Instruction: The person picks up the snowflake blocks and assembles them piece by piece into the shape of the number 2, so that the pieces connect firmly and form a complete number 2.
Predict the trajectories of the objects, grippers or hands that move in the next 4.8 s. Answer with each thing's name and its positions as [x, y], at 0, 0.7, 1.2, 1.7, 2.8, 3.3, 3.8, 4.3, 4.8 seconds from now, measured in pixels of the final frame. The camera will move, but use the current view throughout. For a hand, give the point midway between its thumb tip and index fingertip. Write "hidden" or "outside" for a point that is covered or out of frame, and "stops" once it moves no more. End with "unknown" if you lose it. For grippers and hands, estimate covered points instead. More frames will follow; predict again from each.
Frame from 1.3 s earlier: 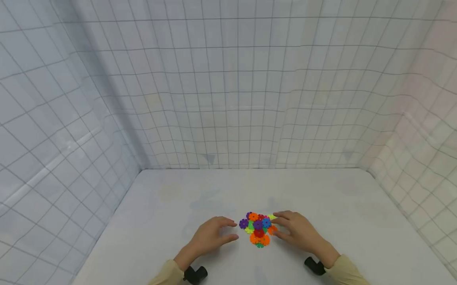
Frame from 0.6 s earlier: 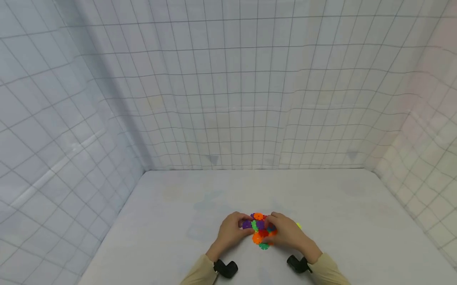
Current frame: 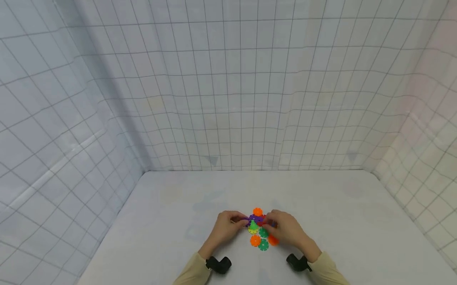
purple snowflake block: [245, 222] [246, 203] [249, 208] [250, 211] [249, 214] [249, 215] [250, 211] [249, 212] [242, 213]
red snowflake block: [263, 224] [260, 202] [262, 207] [261, 208] [258, 214] [258, 215] [258, 210] [257, 211] [251, 212]
left hand: [241, 219] [238, 203] [241, 209] [240, 213] [239, 215] [239, 216] [240, 213] [242, 213] [236, 212]
right hand: [256, 227] [255, 204] [258, 208] [257, 211] [253, 218] [253, 218] [253, 214] [255, 215] [281, 216]

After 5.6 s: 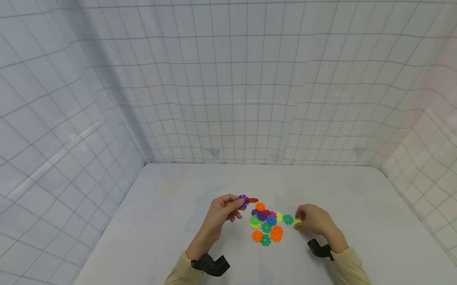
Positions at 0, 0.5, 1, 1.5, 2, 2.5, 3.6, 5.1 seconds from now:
purple snowflake block: [242, 202] [241, 202] [240, 200] [243, 203] [249, 208] [250, 210] [251, 209] [231, 205]
red snowflake block: [252, 200] [251, 199] [249, 198] [252, 200] [259, 209] [259, 212] [259, 211] [243, 203]
yellow snowflake block: [297, 222] [298, 222] [295, 220] [278, 206] [271, 211] [270, 213] [268, 213] [254, 203]
left hand: [236, 202] [235, 201] [232, 200] [236, 202] [242, 208] [243, 210] [245, 206] [239, 205]
right hand: [288, 224] [289, 225] [285, 223] [270, 205] [263, 208] [261, 210] [259, 208] [270, 232]

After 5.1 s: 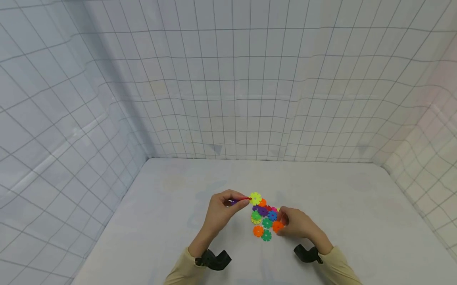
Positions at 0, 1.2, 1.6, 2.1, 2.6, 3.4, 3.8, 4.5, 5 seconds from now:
orange snowflake block: [278, 226] [270, 206] [272, 206] [270, 205] [270, 207] [268, 209] [268, 209] [265, 207] [263, 206]
right hand: [271, 228] [265, 207] [266, 209] [266, 213] [264, 213] [262, 217] [263, 217] [257, 213] [258, 213]

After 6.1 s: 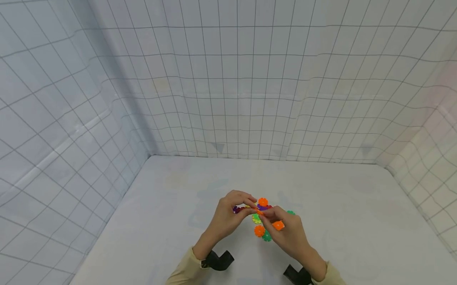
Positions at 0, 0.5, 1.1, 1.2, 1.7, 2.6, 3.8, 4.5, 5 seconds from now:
purple snowflake block: [236, 209] [247, 195] [245, 197] [244, 193] [241, 194] [232, 190] [222, 196] [218, 199] [216, 193]
red snowflake block: [244, 208] [256, 197] [255, 196] [254, 195] [250, 196] [243, 192] [232, 193] [228, 194] [226, 189]
yellow snowflake block: [253, 209] [264, 199] [263, 197] [262, 197] [258, 199] [251, 195] [242, 191] [237, 190] [235, 188]
orange snowflake block: [260, 212] [270, 203] [270, 203] [268, 205] [266, 205] [259, 200] [251, 193] [247, 191] [245, 188]
left hand: [249, 211] [238, 192] [252, 205] [251, 205] [251, 205] [249, 202] [241, 197] [238, 196] [237, 195]
right hand: [254, 218] [265, 211] [263, 210] [260, 210] [262, 209] [264, 208] [269, 226] [268, 225] [265, 218]

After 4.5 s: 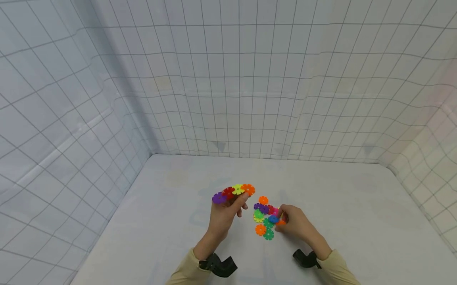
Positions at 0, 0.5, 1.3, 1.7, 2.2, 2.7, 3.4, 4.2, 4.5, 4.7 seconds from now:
purple snowflake block: [219, 198] [217, 192] [230, 203] [231, 205] [232, 210] [231, 213] [231, 216] [232, 216] [233, 209] [234, 201]
red snowflake block: [229, 192] [227, 188] [240, 201] [241, 203] [242, 206] [241, 210] [241, 212] [241, 211] [242, 206] [244, 200]
yellow snowflake block: [239, 189] [237, 187] [250, 199] [252, 201] [252, 205] [251, 207] [252, 210] [251, 209] [251, 205] [252, 200]
orange snowflake block: [248, 190] [246, 187] [259, 203] [261, 205] [261, 209] [260, 212] [261, 214] [261, 213] [259, 207] [260, 204]
orange snowflake block: [281, 222] [277, 217] [273, 212] [273, 214] [273, 217] [272, 218] [273, 222] [271, 221] [269, 214] [269, 211]
left hand: [239, 195] [238, 194] [252, 206] [253, 208] [254, 213] [254, 215] [255, 217] [256, 217] [255, 212] [255, 207]
right hand: [269, 224] [267, 217] [269, 210] [267, 210] [266, 212] [265, 214] [268, 218] [268, 218] [265, 211] [261, 208]

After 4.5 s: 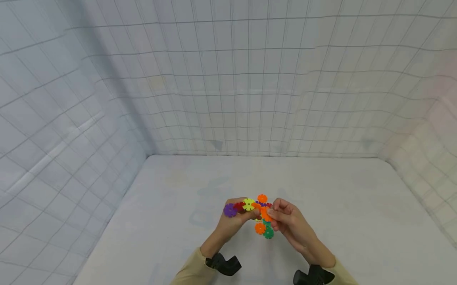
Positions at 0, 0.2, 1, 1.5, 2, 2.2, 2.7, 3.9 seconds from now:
purple snowflake block: [231, 210] [231, 201] [233, 193] [229, 192] [232, 195] [232, 197] [231, 206] [258, 175]
red snowflake block: [240, 206] [241, 200] [243, 194] [239, 193] [242, 197] [242, 199] [241, 203] [268, 179]
yellow snowflake block: [248, 204] [250, 200] [252, 197] [248, 195] [251, 199] [251, 201] [251, 203] [275, 184]
orange snowflake block: [257, 207] [259, 203] [260, 203] [256, 202] [258, 206] [259, 208] [260, 210] [282, 190]
orange snowflake block: [266, 214] [266, 211] [266, 215] [264, 215] [265, 217] [264, 219] [268, 218] [290, 200]
right hand: [263, 211] [259, 208] [258, 214] [259, 215] [259, 216] [259, 217] [262, 213] [283, 198]

